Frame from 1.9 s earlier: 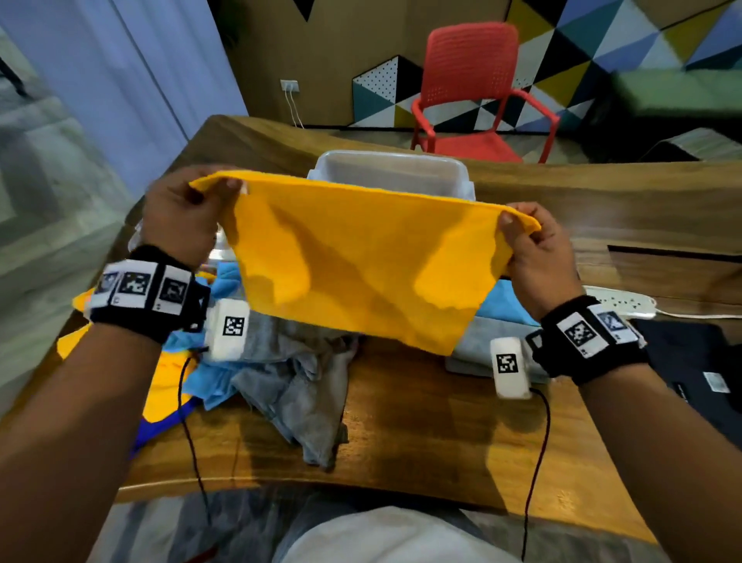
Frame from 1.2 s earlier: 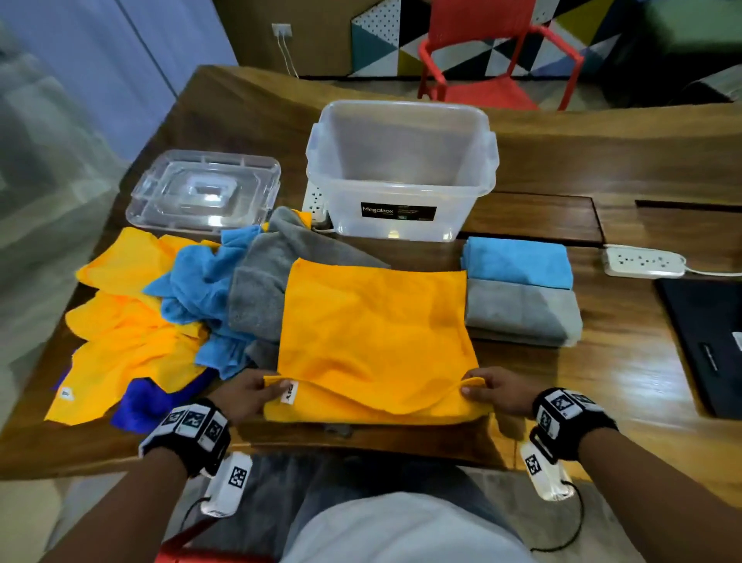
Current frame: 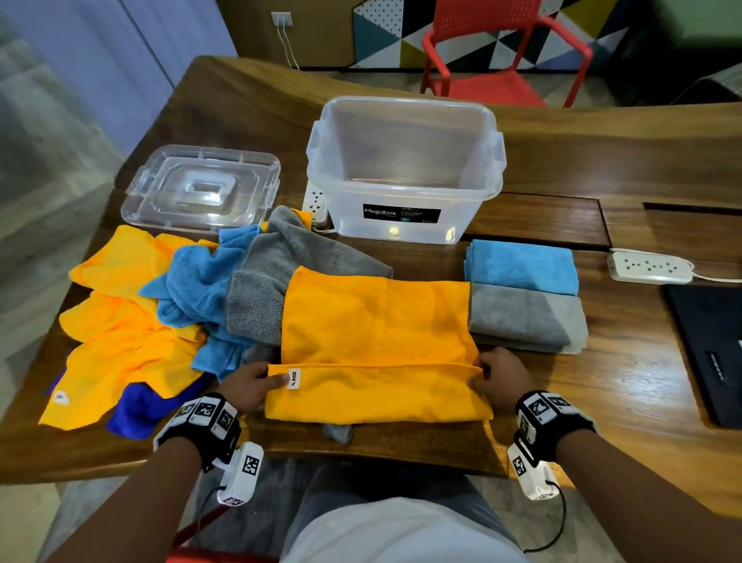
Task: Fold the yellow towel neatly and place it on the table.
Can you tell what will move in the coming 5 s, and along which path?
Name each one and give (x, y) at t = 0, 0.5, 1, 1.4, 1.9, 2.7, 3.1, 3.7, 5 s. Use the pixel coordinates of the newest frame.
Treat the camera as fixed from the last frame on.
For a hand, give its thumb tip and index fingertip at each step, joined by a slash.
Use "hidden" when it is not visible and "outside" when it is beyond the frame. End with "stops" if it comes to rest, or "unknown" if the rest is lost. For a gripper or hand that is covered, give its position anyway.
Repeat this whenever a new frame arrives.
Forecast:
yellow towel: (378, 348) (378, 349) (378, 348) (377, 347) (378, 350) (377, 359) (374, 371) (377, 373) (406, 374)
left hand: (288, 374)/(289, 375) (289, 379)/(286, 382) (290, 388)/(280, 368) (282, 364)/(275, 360) (308, 277)/(309, 264) (274, 307)/(284, 303) (261, 352)/(273, 350) (299, 338)/(285, 355) (319, 331)/(311, 333)
right hand: (469, 379)/(473, 369) (466, 393)/(474, 361) (468, 400)/(474, 362) (468, 388)/(474, 362) (438, 298)/(433, 287) (470, 316)/(466, 315) (474, 356)/(469, 356) (455, 359)/(472, 353) (487, 382)/(489, 369)

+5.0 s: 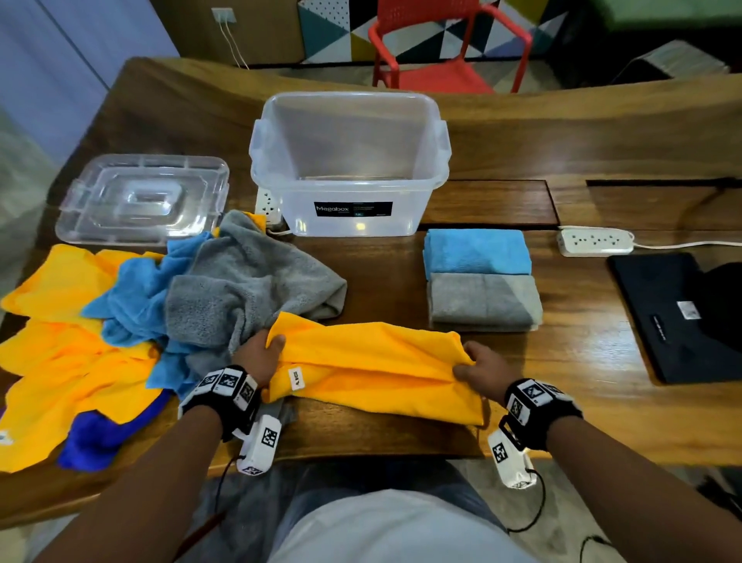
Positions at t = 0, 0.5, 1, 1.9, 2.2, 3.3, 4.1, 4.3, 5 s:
yellow towel: (373, 369) (409, 383) (408, 381) (413, 381) (412, 382) (415, 390) stops
left hand: (282, 336)/(275, 339) (321, 357)/(302, 350) (314, 359)/(309, 373) (324, 376)/(315, 370) (326, 409)/(306, 353) (307, 427)/(304, 360) (319, 371)/(309, 373) (314, 374)/(306, 382) (314, 420)/(305, 384)
right hand: (452, 368)/(453, 354) (494, 371)/(510, 359) (491, 357)/(496, 353) (502, 355)/(512, 331) (502, 386)/(515, 341) (525, 443)/(525, 406) (510, 378)/(521, 381) (514, 388)/(519, 380) (515, 416)/(522, 392)

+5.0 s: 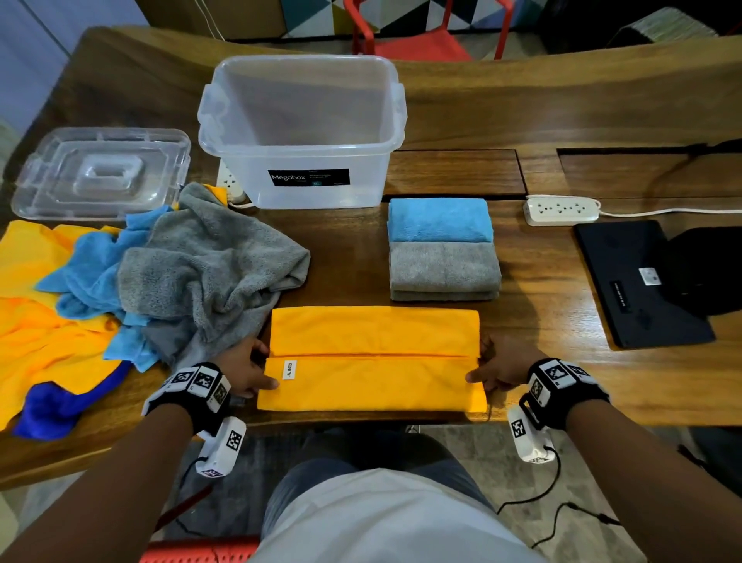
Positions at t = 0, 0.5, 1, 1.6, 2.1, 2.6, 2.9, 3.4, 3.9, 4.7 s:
yellow towel: (374, 359) (374, 358) (373, 359) (374, 357) (375, 357) (373, 359) (374, 360) (373, 351) (369, 341) (343, 310)
left hand: (273, 389)/(266, 355) (277, 346)/(268, 351) (272, 350)/(263, 359) (376, 363)/(363, 316) (330, 370)/(307, 314) (323, 373)/(300, 314) (309, 334)/(294, 293) (320, 335)/(303, 301) (305, 272)/(310, 257) (306, 354)/(330, 338)
right hand: (470, 381)/(480, 359) (471, 346)/(484, 357) (476, 352)/(488, 364) (378, 371)/(383, 319) (417, 376)/(432, 319) (425, 377)/(444, 319) (424, 378)/(441, 322) (423, 374)/(447, 326) (415, 371)/(441, 337) (412, 349)/(385, 338)

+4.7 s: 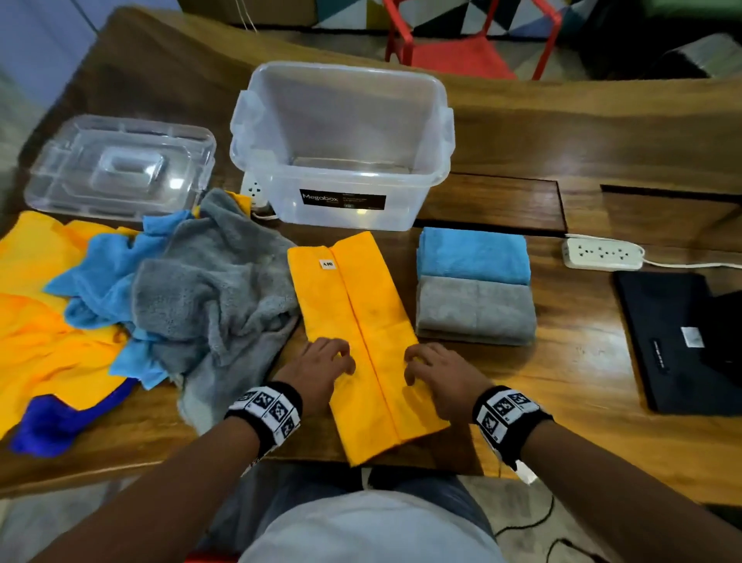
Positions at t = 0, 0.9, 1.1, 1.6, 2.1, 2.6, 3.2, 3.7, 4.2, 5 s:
yellow towel: (364, 342) (356, 318) (355, 320) (358, 344) (358, 345) (357, 347) (356, 343) (356, 342) (359, 343) (365, 347)
left hand: (321, 387)/(349, 372) (325, 374)/(328, 367) (333, 374)/(326, 367) (316, 384)/(317, 391) (324, 424)/(309, 379) (317, 428)/(308, 369) (350, 412)/(346, 360) (347, 435)/(347, 363) (317, 436)/(334, 401) (322, 361)/(325, 350)
right hand: (435, 393)/(406, 378) (416, 355)/(418, 358) (414, 370)/(407, 352) (402, 375)/(398, 364) (408, 395)/(410, 358) (412, 396)/(418, 358) (380, 417)/(370, 366) (391, 421)/(369, 366) (408, 409)/(389, 384) (408, 379)/(412, 353)

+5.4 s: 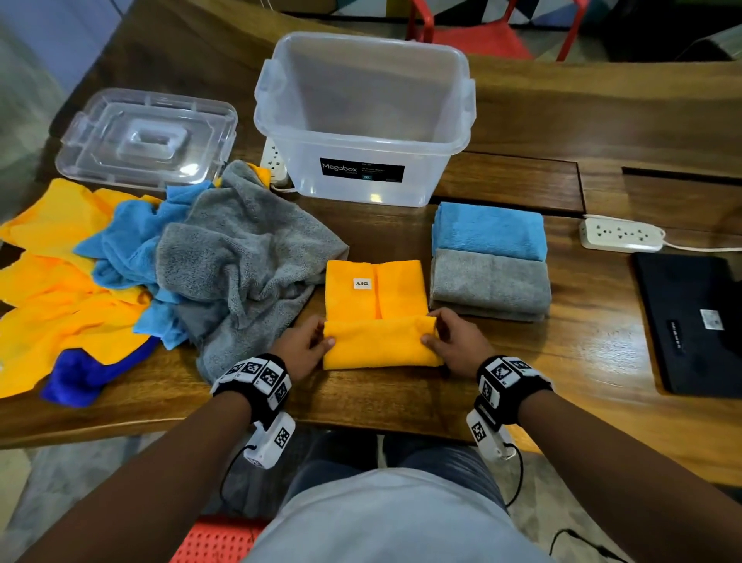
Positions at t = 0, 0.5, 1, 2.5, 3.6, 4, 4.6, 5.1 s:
yellow towel: (379, 317) (374, 327) (370, 324) (377, 336) stops
left hand: (333, 340)/(329, 329) (328, 345)/(325, 327) (325, 342)/(329, 331) (328, 320)/(328, 320) (329, 312)/(325, 308) (332, 309)/(327, 303) (362, 311)/(356, 297) (361, 307)/(366, 299)
right hand: (423, 336)/(426, 316) (420, 341)/(425, 321) (418, 338)/(412, 334) (418, 336)/(422, 316) (418, 318)/(420, 310) (416, 322)/(426, 293) (396, 320)/(387, 295) (401, 319)/(386, 300)

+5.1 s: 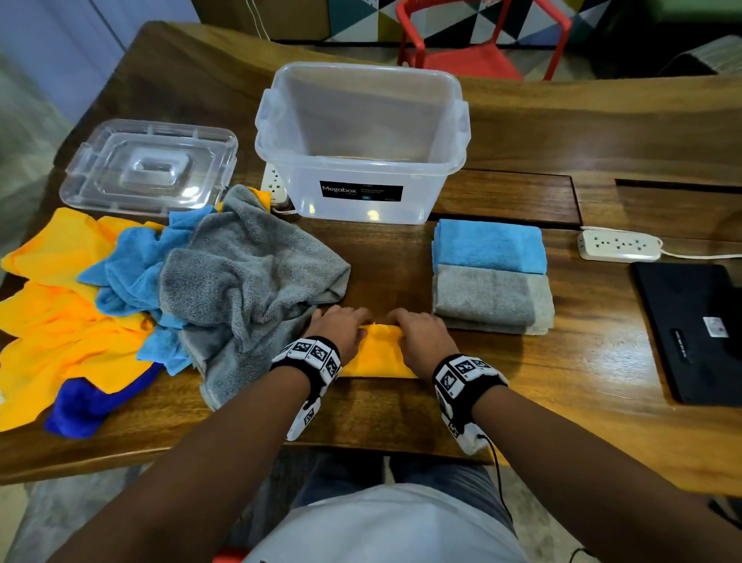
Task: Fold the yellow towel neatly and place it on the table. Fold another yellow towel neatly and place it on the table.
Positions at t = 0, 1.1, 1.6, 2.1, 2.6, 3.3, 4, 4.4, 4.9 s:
yellow towel: (378, 351) (382, 350) (380, 349) (401, 376) (455, 372) (489, 362) (490, 360) (484, 362) (484, 362)
left hand: (364, 326)/(369, 318) (382, 363)/(375, 322) (381, 363)/(377, 319) (396, 393)/(392, 343) (421, 383)/(437, 348) (442, 372)/(464, 341) (448, 369)/(469, 340) (420, 332)/(426, 322) (201, 281)/(197, 292)
right hand: (405, 336)/(389, 318) (384, 362)/(385, 322) (385, 361)/(385, 320) (411, 392)/(409, 346) (479, 391)/(476, 347) (514, 387)/(505, 348) (508, 378)/(499, 344) (445, 334)/(450, 324) (214, 299)/(228, 300)

